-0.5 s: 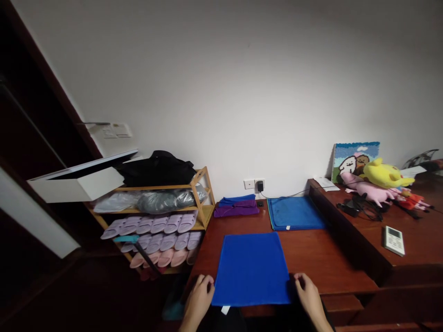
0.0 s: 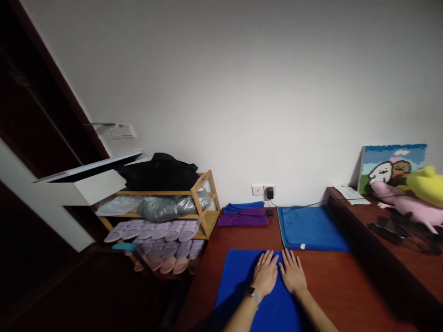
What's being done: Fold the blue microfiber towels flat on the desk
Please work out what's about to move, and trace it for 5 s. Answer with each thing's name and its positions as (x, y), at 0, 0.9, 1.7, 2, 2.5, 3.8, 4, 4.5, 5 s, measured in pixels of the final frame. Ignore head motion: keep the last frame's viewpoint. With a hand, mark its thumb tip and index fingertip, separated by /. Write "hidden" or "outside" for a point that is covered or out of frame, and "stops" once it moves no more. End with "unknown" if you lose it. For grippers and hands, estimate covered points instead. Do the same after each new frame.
left hand: (276, 266)/(279, 256) (241, 252)/(240, 242) (243, 256)/(240, 244) (240, 255)/(237, 243) (286, 275)/(284, 257) (254, 288)/(250, 268) (236, 286)/(232, 268) (239, 279)/(237, 262) (268, 301)/(266, 278)
right hand: (280, 264)/(283, 251) (279, 261)/(285, 249) (282, 262)/(285, 250) (282, 262)/(285, 251) (284, 273)/(283, 257) (284, 284)/(289, 269) (282, 282)/(286, 267) (277, 288)/(282, 272) (280, 301)/(284, 283)

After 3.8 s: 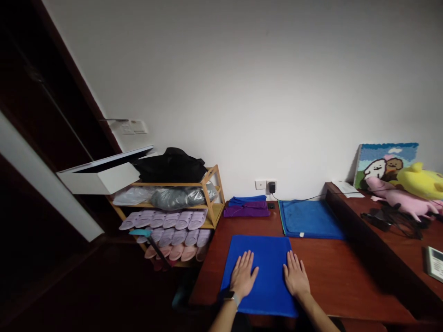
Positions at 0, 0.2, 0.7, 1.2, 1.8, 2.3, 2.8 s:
left hand: (258, 268)/(254, 253) (242, 267)/(237, 252) (245, 261)/(242, 247) (270, 278)/(268, 260) (230, 277)/(227, 263) (286, 289)/(287, 271) (236, 284)/(231, 267)
right hand: (285, 266)/(288, 254) (282, 264)/(286, 252) (278, 269)/(282, 256) (280, 279)/(284, 265) (280, 288)/(284, 273) (282, 297)/(282, 279) (281, 288)/(284, 272)

